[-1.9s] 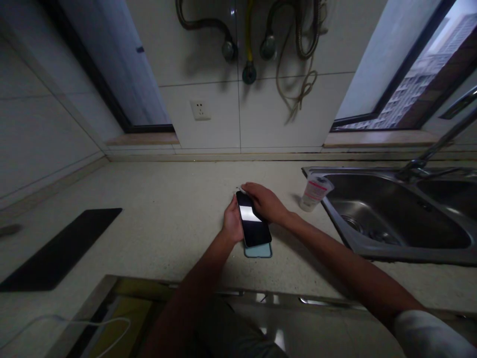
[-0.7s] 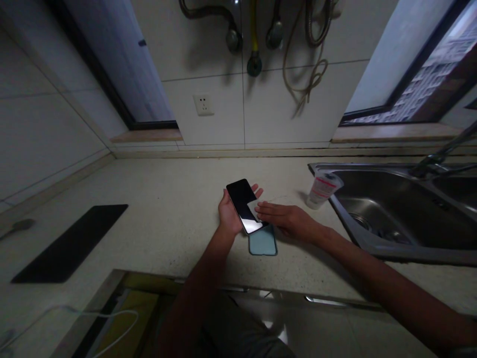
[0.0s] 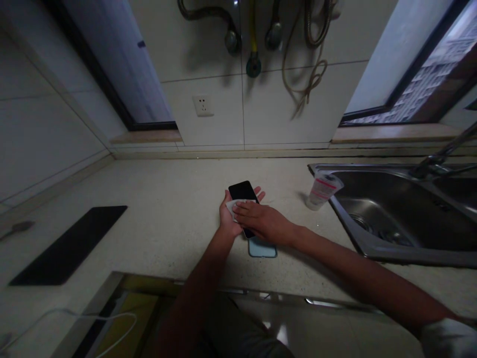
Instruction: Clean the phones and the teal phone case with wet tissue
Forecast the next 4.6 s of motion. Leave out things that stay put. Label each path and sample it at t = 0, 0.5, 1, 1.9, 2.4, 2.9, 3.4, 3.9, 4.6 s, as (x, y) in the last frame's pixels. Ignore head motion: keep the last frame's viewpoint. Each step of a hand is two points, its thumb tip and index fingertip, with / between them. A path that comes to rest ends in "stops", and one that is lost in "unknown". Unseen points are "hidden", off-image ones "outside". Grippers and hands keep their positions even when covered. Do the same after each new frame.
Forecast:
black smartphone: (247, 206) (248, 208) (253, 211) (249, 210) (255, 212) (266, 206) (268, 209) (258, 226) (257, 219)
teal phone case: (262, 247) (262, 247) (262, 247) (262, 247) (262, 247) (262, 247) (259, 240) (234, 205) (239, 210)
white wet tissue: (235, 208) (258, 216) (268, 214) (285, 219) stops
left hand: (229, 189)/(251, 185) (228, 189)/(249, 184) (233, 190)/(256, 186) (229, 189)/(252, 185) (234, 189)/(260, 190) (261, 214)/(260, 211) (250, 203)/(250, 199) (230, 192)/(239, 190) (230, 187)/(246, 190)
right hand: (246, 226)/(231, 220) (272, 227)/(257, 223) (274, 215)/(267, 210) (286, 206)/(286, 202) (261, 226)/(262, 229) (274, 215)/(273, 217) (274, 214)/(273, 215) (269, 227)/(272, 231) (267, 221)/(266, 225)

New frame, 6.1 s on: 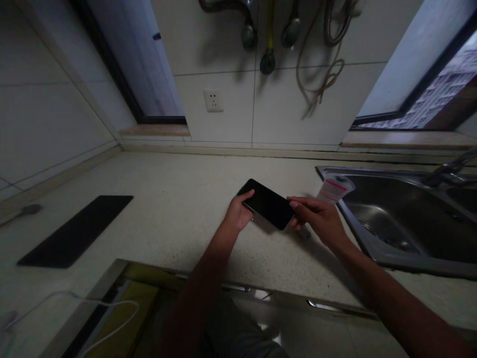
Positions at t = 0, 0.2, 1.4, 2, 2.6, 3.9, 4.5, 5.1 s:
black smartphone: (266, 204) (264, 202) (265, 210) (263, 209) (267, 211) (251, 222) (247, 223) (245, 222)
left hand: (256, 191)/(255, 189) (250, 190)/(250, 187) (252, 188)/(251, 190) (247, 184)/(248, 190) (251, 186)/(250, 190) (265, 210)/(250, 191) (257, 208)/(245, 197) (219, 203)/(217, 209)
right hand: (291, 204)/(285, 199) (299, 196)/(295, 192) (282, 210)/(281, 208) (284, 203)/(283, 208) (286, 205)/(283, 208) (267, 241)/(261, 237) (290, 207)/(286, 205) (290, 203)/(289, 209)

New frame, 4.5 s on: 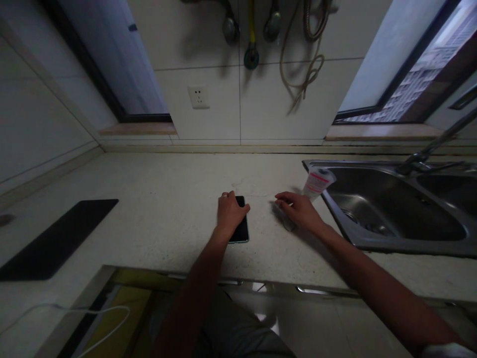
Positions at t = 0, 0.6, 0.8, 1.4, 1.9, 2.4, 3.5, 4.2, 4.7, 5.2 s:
black smartphone: (238, 220) (236, 219) (236, 219) (238, 218) (236, 218) (231, 216) (241, 212) (242, 217) (240, 216) (247, 202)
teal phone case: hidden hidden hidden hidden hidden hidden (250, 211) (251, 214) (249, 215) (254, 200)
left hand: (247, 204)/(235, 194) (210, 201)/(208, 208) (212, 202)/(210, 208) (248, 210)/(224, 194) (246, 214)/(229, 193) (239, 209)/(224, 197) unknown
right hand: (278, 201)/(274, 199) (278, 197)/(277, 204) (278, 197)/(278, 203) (270, 200)/(269, 206) (261, 219)/(259, 224) (259, 224)/(258, 229) (254, 231)/(250, 230) (254, 242)/(249, 232) (253, 244)/(251, 235) (254, 228)/(255, 224)

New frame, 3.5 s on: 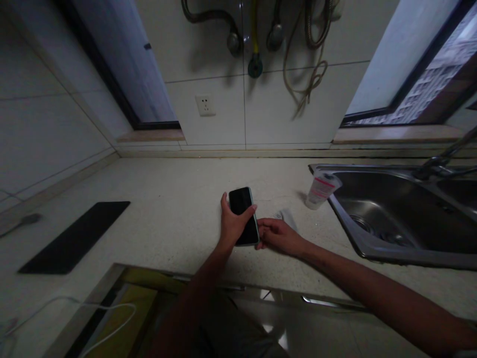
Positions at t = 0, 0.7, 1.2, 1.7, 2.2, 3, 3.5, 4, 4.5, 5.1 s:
black smartphone: (244, 216) (245, 221) (243, 220) (249, 206) (250, 208) (248, 224) (248, 222) (233, 203) (218, 209) (220, 210)
teal phone case: (253, 215) (252, 219) (251, 219) (255, 204) (254, 207) (244, 207) (249, 207) (278, 181) (270, 199) (263, 203)
right hand: (256, 236)/(252, 234) (256, 247)/(251, 237) (255, 249)/(253, 240) (256, 233)/(257, 228) (259, 235)/(249, 218) (259, 232)/(249, 221) (267, 220)/(258, 211) (287, 195)/(296, 192) (274, 204)/(289, 192) (269, 212)/(274, 199)

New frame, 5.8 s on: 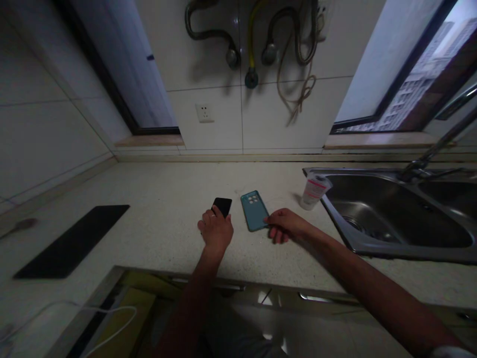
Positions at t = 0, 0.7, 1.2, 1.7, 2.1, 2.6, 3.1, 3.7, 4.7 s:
teal phone case: (255, 211) (256, 230) stops
translucent squeeze tube with pink label: (314, 191) (314, 191) (314, 189) (293, 189) (275, 198) (272, 213) (277, 205) (311, 179) (311, 192)
left hand: (226, 216)/(213, 207) (251, 221)/(248, 215) (246, 217)/(248, 215) (278, 195)/(270, 191) (255, 188)/(258, 192) (258, 191)/(261, 196) (248, 185)/(253, 193) (276, 211)/(278, 205) (285, 212)/(279, 210)
right hand: (261, 220)/(268, 228) (284, 199)/(287, 205) (308, 188)/(314, 181) (297, 188)/(298, 183) (280, 200)/(280, 194) (270, 217)/(266, 206) (284, 203)/(279, 193) (322, 178)/(316, 176) (321, 181)/(315, 180)

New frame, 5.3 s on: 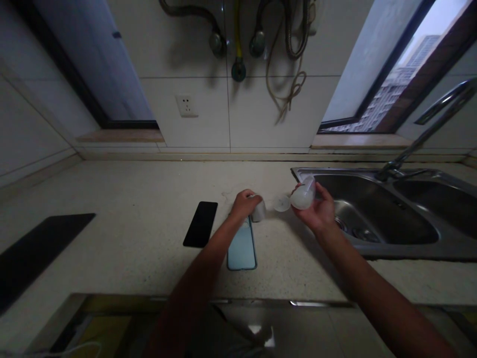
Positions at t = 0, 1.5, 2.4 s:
translucent squeeze tube with pink label: (303, 195) (303, 190) (288, 200)
left hand: (263, 196)/(258, 200) (257, 195)/(266, 192) (258, 193)/(272, 192)
right hand: (314, 184)/(308, 183) (298, 195)/(309, 183) (284, 209)/(291, 194)

